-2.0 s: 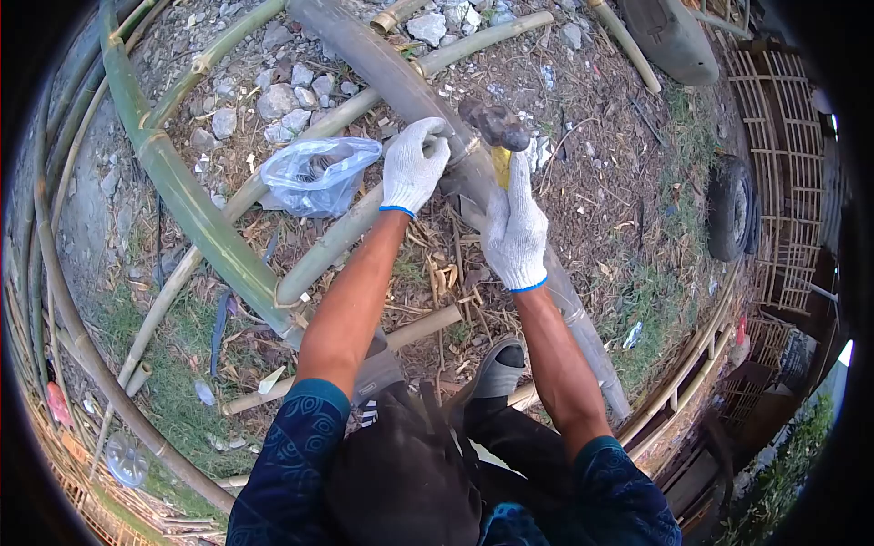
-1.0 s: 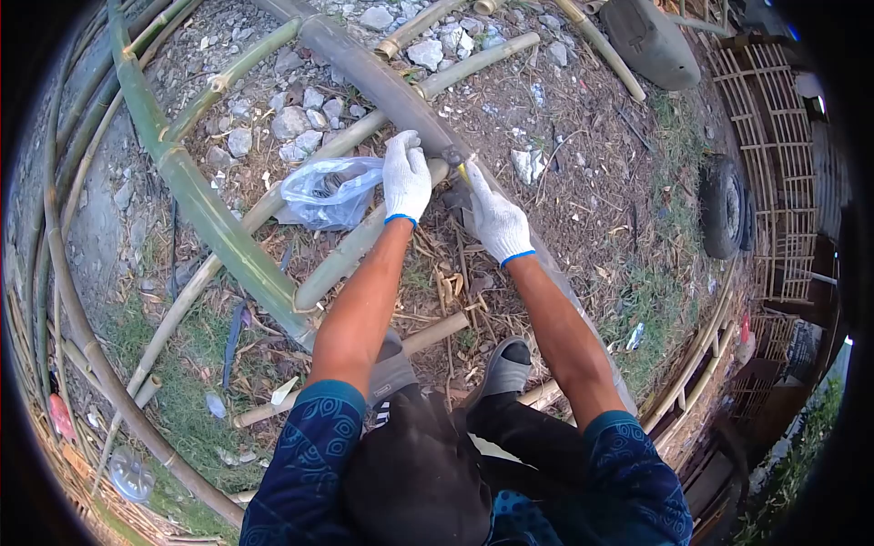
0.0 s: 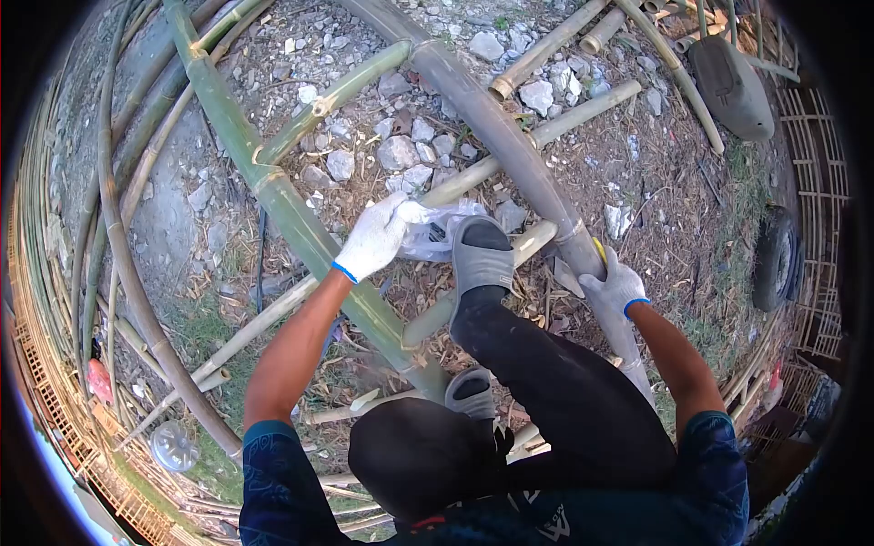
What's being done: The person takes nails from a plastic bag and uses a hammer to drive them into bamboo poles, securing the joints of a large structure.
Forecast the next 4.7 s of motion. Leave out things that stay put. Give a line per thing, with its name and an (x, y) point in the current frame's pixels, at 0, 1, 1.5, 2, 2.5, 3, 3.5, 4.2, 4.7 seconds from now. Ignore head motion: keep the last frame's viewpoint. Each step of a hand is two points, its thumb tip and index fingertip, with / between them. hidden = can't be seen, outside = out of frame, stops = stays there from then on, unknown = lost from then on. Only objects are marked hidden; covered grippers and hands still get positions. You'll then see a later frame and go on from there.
yellow-handled hammer: (599, 251) (599, 244) (604, 249) (549, 121) (441, 67) (472, 89) (432, 52) (453, 70) (429, 38)
clear plastic bag of nails: (437, 229) outside (250, 43) (278, 83) (290, 85) (266, 87) stops
left hand: (412, 207)/(411, 209) outside (246, 54)/(226, 50) (292, 80)/(283, 72) (298, 85)/(298, 88) (270, 70)/(273, 74) (288, 43)/(293, 36) (405, 31)/(403, 29) (406, 30)/(405, 29)
right hand: (584, 279)/(609, 245) (584, 275)/(607, 239) (575, 260)/(613, 245) (524, 147)/(560, 109) (419, 97)/(455, 58) (450, 120)/(486, 85) (417, 69)/(437, 60) (439, 85)/(454, 79) (424, 51)/(439, 40)

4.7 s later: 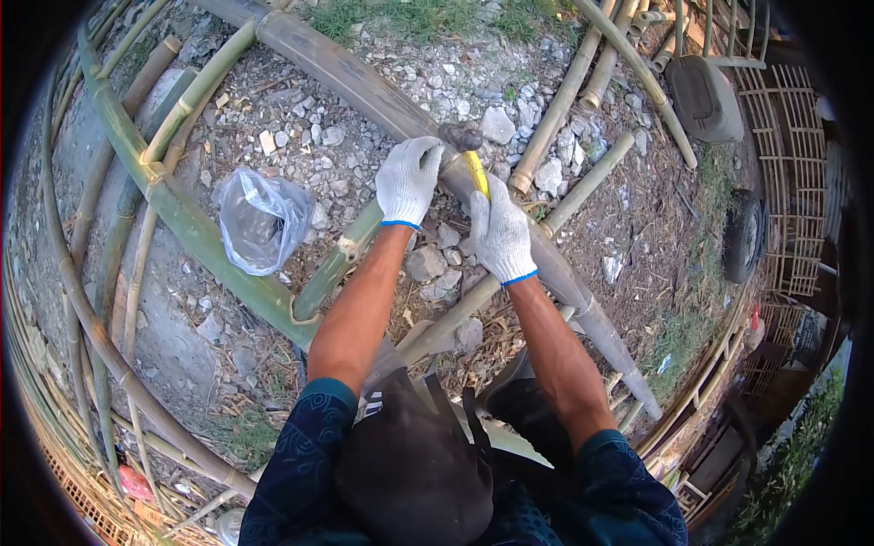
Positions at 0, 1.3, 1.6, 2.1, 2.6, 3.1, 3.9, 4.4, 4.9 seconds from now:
yellow-handled hammer: (477, 175) (513, 164) (505, 149) (461, 168) (476, 196) (463, 190) (453, 193) stops
left hand: (437, 149)/(433, 143) (409, 150)/(412, 136) (396, 146)/(402, 134) (371, 166)/(371, 159) (380, 170)/(383, 155) (372, 173)/(372, 167) (382, 172)/(379, 167) (383, 169)/(378, 166) (386, 164)/(378, 163)
right hand: (475, 196)/(486, 176) (487, 189)/(496, 178) (490, 178)/(501, 167) (460, 190)/(476, 192) (454, 201)/(469, 196) (456, 210)/(474, 206) (450, 211)/(468, 205) stops

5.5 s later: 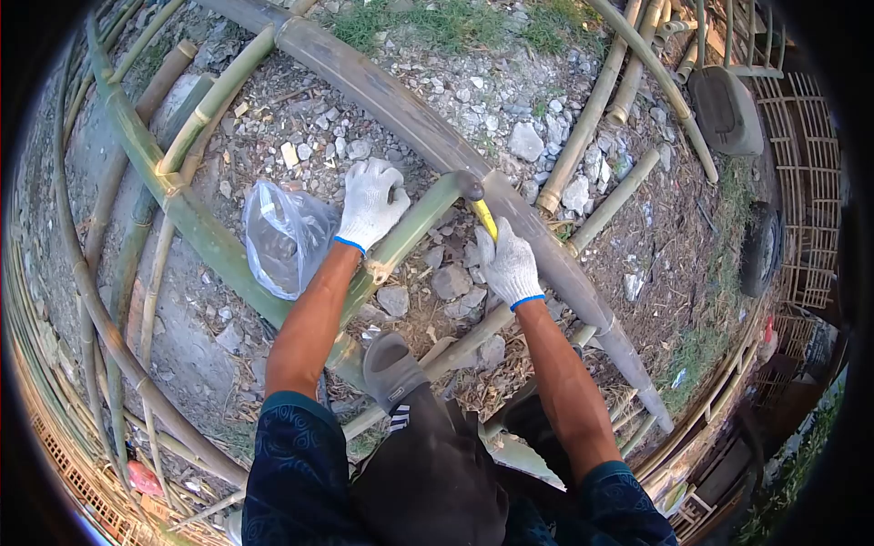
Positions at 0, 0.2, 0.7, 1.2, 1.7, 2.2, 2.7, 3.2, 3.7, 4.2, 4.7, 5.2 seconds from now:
yellow-handled hammer: (485, 217) (487, 216) (491, 213) (494, 213) (492, 210) (518, 250) (515, 267) (483, 272) (357, 276) (302, 241) (317, 251) (344, 313)
clear plastic bag of nails: (288, 238) (288, 238) (301, 229) (302, 234) (298, 228) (298, 224) (295, 226) (300, 228) (290, 238) (270, 243) (269, 258) (273, 259)
left hand: (398, 194)/(396, 187) (335, 223)/(331, 218) (332, 247)/(324, 248) (307, 223)/(304, 220) (307, 211)/(303, 217) (313, 202)/(302, 206) (302, 208)/(298, 209) (310, 215)/(307, 216) (295, 224)/(291, 218) (277, 261)/(276, 266) (271, 266)/(264, 259) (306, 320)/(295, 321)
right hand: (479, 232)/(495, 229) (479, 230)/(495, 224) (478, 227)/(492, 224) (479, 227)/(495, 225) (482, 230)/(494, 231) (499, 267)/(502, 271) (503, 287)/(503, 286) (471, 293)/(477, 287) (350, 305)/(365, 297) (293, 268)/(312, 262) (316, 281)/(327, 254) (354, 331)/(363, 312)

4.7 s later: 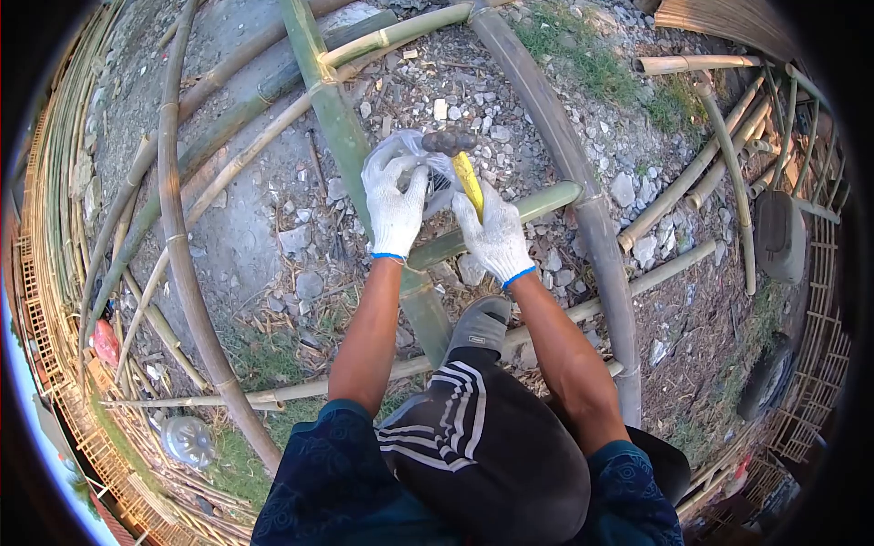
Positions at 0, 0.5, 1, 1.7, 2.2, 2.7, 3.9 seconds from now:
yellow-handled hammer: (467, 180) (456, 244) (486, 227) (478, 190) (561, 156) (493, 210) (433, 285)
clear plastic bag of nails: (410, 171) (411, 173) (411, 173) (421, 168) (427, 182) (418, 181) (418, 181)
left hand: (420, 173)/(416, 164) (413, 238)/(405, 233) (412, 225)/(407, 218) (398, 157)/(393, 149) (414, 139)/(407, 131) (394, 245)/(389, 237) (400, 274)/(392, 269)
right hand: (457, 201)/(470, 189) (458, 262)/(470, 252) (482, 245)/(490, 233) (475, 213)/(483, 210) (567, 184)/(572, 184) (503, 235)/(504, 220) (443, 302)/(441, 283)

